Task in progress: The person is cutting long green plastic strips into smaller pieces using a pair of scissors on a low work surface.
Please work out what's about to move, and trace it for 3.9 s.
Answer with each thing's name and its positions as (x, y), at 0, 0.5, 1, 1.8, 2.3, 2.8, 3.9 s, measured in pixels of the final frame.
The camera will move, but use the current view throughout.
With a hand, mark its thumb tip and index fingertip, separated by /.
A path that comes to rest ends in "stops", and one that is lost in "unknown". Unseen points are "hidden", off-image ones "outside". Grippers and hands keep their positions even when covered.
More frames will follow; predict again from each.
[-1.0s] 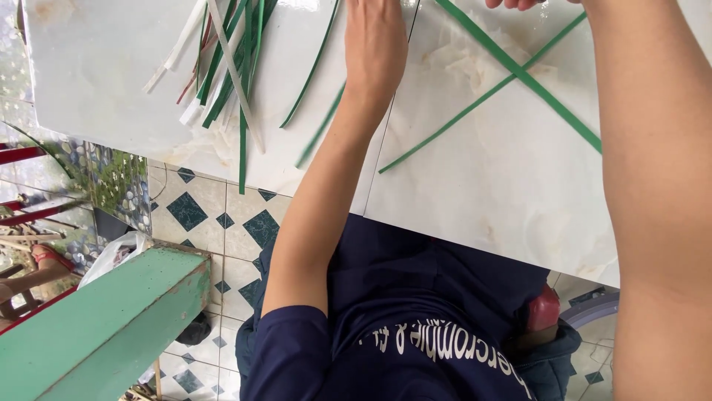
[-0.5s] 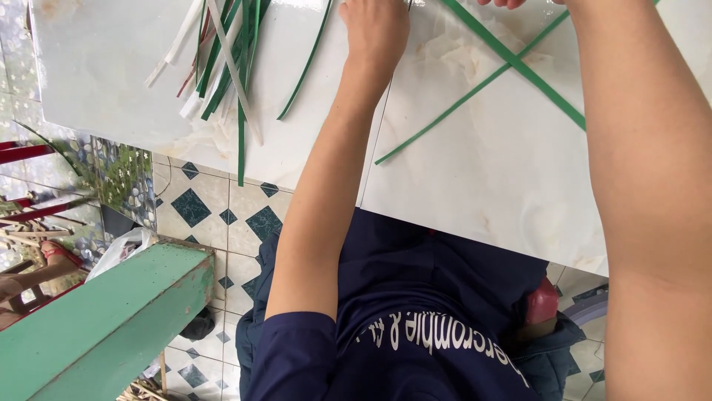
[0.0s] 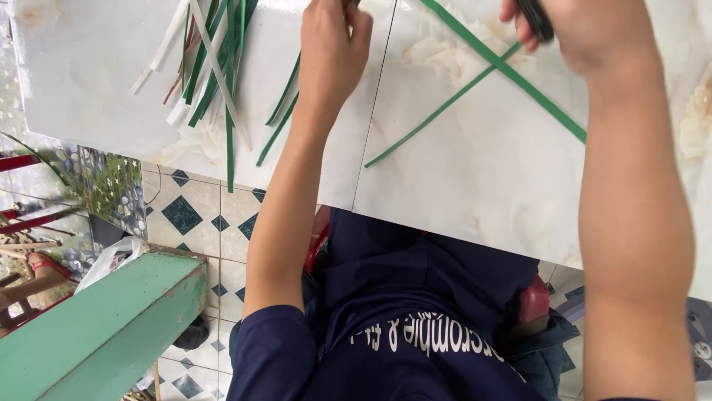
black scissors: hidden (526, 162) (534, 172) (552, 172) (648, 146) (690, 135) outside
long green plastic strip: (294, 102) (436, 112) (471, 138) (487, 138) (585, 94) (621, 79) (352, 67)
left hand: (353, 10)/(348, 18) (456, 97)/(457, 109) (508, 128)/(514, 137) (539, 125)/(515, 144) (650, 93)/(602, 102) (678, 78)/(642, 85) outside/(372, 10)

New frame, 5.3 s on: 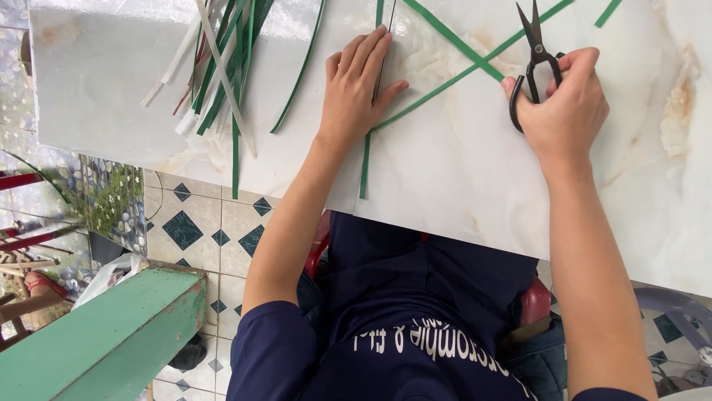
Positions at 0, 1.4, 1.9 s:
black scissors: (538, 61) (596, 52) (641, 110)
left hand: (408, 80)/(389, 37) (442, 106)/(428, 71) (443, 94)/(450, 96)
right hand: (507, 82)/(564, 71) (574, 72)/(603, 71) (638, 135)/(659, 114)

